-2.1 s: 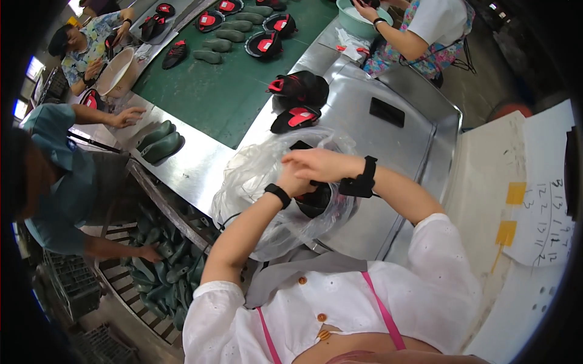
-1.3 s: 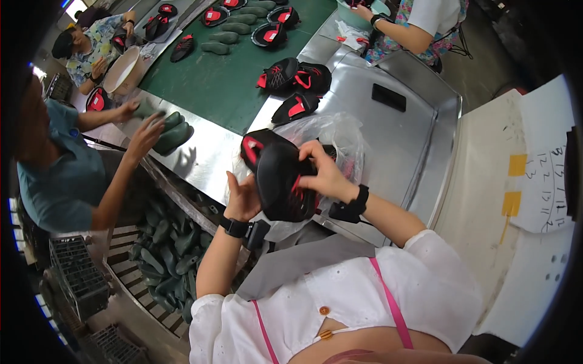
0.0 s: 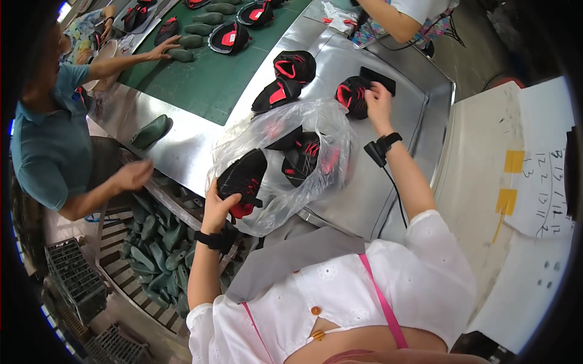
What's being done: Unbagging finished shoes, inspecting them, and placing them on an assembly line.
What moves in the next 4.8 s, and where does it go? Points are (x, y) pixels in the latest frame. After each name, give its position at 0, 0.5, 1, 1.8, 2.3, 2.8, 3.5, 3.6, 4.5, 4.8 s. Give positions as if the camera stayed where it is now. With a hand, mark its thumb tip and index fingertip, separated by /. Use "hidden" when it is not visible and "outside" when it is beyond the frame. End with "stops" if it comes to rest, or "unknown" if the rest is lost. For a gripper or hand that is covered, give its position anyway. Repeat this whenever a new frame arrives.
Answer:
black and red shoe upper: (241, 180) (252, 164) (248, 165) (252, 189) (254, 193) (223, 142) (193, 172) (197, 161) (265, 161) (248, 140)
black and red shoe upper: (302, 159) (301, 165) (316, 160) (270, 142) (261, 143) (288, 117) (275, 126) (260, 126) (383, 101) (370, 109)
left hand: (239, 194)/(232, 175) (257, 180)/(243, 168) (253, 176)/(243, 175) (248, 169)/(254, 154) (245, 176)/(247, 164) (205, 150)/(217, 141) (227, 164)/(233, 145) (232, 160)/(238, 141) (258, 159)/(267, 156) (243, 154)/(249, 147)
right hand: (359, 91)/(361, 88) (315, 189)/(291, 174) (335, 170)/(320, 161) (269, 206)/(266, 197) (290, 139)/(285, 106) (327, 118)/(319, 112) (316, 138)/(306, 110) (302, 147)/(294, 110) (385, 113)/(385, 109) (350, 103)/(348, 92)

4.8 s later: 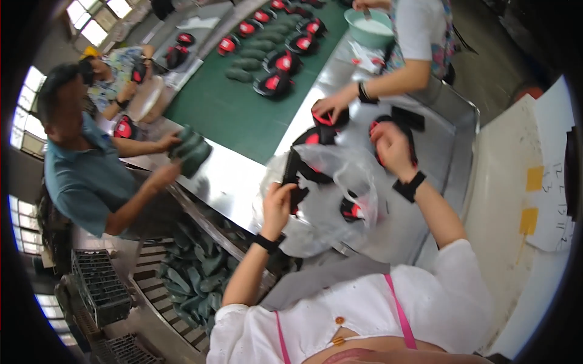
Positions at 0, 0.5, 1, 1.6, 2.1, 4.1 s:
clear plastic bag: (323, 196) (323, 196) (323, 196) (332, 198) (322, 184) (317, 226)
black and red shoe upper: (292, 180) (285, 184) (261, 180) (280, 213) (274, 204) hidden
black and red shoe upper: (315, 172) (317, 184) (302, 165) (286, 204) (281, 197) hidden
black and red shoe upper: (353, 209) (353, 209) (353, 209) (365, 208) (356, 193) hidden
left hand: (288, 193)/(293, 186) (281, 194)/(288, 187) (248, 186)/(265, 174) (270, 210)/(271, 203) (268, 206)/(267, 197) (309, 290)/(321, 259)
right hand: (382, 145)/(379, 135) (330, 186)/(337, 181) (337, 151)/(322, 147) (359, 199)/(355, 198) (395, 173)/(393, 171) (303, 268)/(318, 232)

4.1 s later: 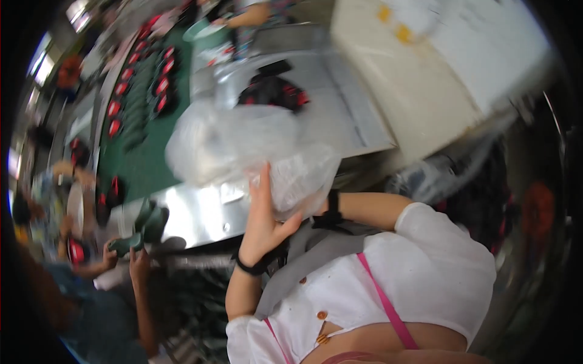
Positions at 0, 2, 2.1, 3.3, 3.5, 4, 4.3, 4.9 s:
clear plastic bag: (251, 155) (463, 262) (465, 262) (479, 232) stops
white paper notepad: hidden (438, 253) (439, 254) (452, 261) (455, 243) stops
left hand: (294, 209)/(273, 167) (422, 260)/(411, 245) (422, 260)/(410, 248) (437, 293)/(449, 284) (438, 284)/(449, 280) (439, 281)/(449, 266) (431, 283)/(449, 262) (435, 262)/(451, 248)
right hand: (273, 199)/(259, 165) (497, 268)/(494, 271) (497, 263)/(495, 266) (464, 237)/(469, 226) (465, 217)/(468, 206) (468, 209)/(474, 198) (471, 238)/(478, 225) (425, 327)/(432, 322)

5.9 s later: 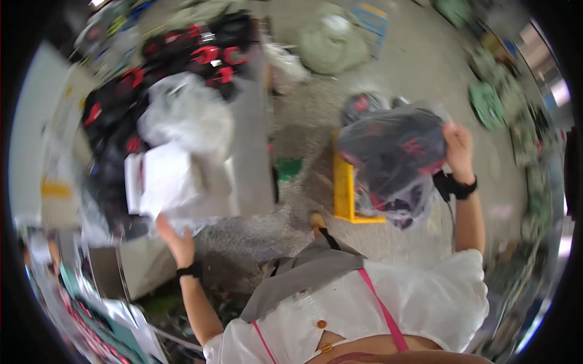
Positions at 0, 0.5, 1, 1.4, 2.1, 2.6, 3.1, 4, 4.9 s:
knotted clear bag of shoe uppers: (394, 150) (96, 315) (88, 339) (101, 326) (101, 336) (94, 337) (90, 333) (94, 337) (86, 335)
left hand: (186, 229)/(163, 216) (175, 301)/(153, 279) (117, 357)/(113, 352) (118, 344)/(118, 345) (114, 329)/(114, 336) (104, 327)/(105, 331) (108, 329)/(109, 331) (107, 323)/(107, 324) (103, 330)/(105, 331)

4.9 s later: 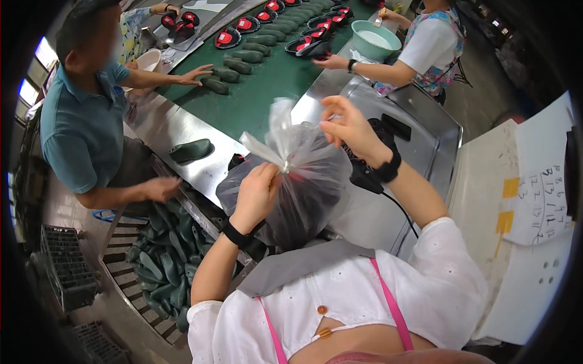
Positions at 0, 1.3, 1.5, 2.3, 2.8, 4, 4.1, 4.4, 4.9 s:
knotted clear bag of shoe uppers: (290, 187) (286, 176) (278, 165) (301, 174) (285, 175) (281, 183) (286, 179) (285, 183) (293, 186)
left hand: (282, 177)/(279, 175) (258, 152)/(247, 149) (202, 156)/(200, 158) (182, 164)/(195, 175) (280, 238)/(276, 201) (235, 184)/(232, 170) (232, 184)/(228, 169) (254, 220)/(259, 207) (287, 181)/(282, 143)
right hand: (320, 125)/(316, 116) (306, 146)/(303, 137) (360, 121)/(368, 116) (294, 186)/(293, 180) (317, 219)/(323, 215) (321, 142)/(317, 142) (340, 150)/(334, 143) (355, 158)/(347, 162) (311, 145)/(311, 120)

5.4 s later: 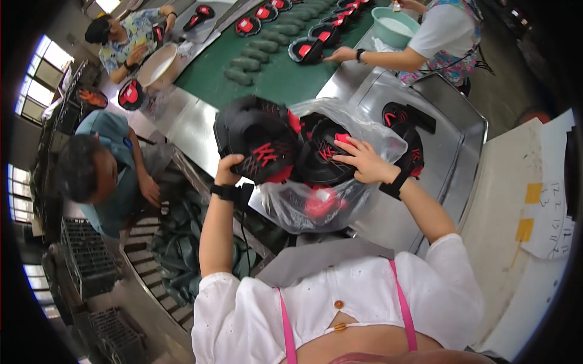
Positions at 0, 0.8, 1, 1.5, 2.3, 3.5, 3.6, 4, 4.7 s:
black and red shoe upper: (257, 138) (272, 155) (294, 143) (254, 149) (214, 38) stops
stack of black and red shoe uppers: (326, 155) (326, 172) (355, 170) (322, 140) (327, 137) (386, 143) (378, 141) (316, 139) (316, 139)
black and red shoe upper: hidden hidden hidden hidden hidden (289, 129) (293, 129) (295, 155) (200, 67)
left hand: (235, 157)/(245, 145) (248, 162)/(265, 147) (253, 135)/(268, 124) (229, 134)/(230, 128) (279, 104)/(286, 105) (288, 164)/(295, 137) (287, 169)/(292, 141) (306, 171)/(309, 166) (197, 68)/(189, 57)
right hand: (358, 169)/(337, 159) (340, 172)/(326, 143) (344, 161)/(339, 140) (314, 161)/(317, 122) (359, 156)/(360, 129) (415, 151)/(406, 149) (409, 147)/(402, 144) (314, 201)/(311, 178) (364, 178)/(360, 173)

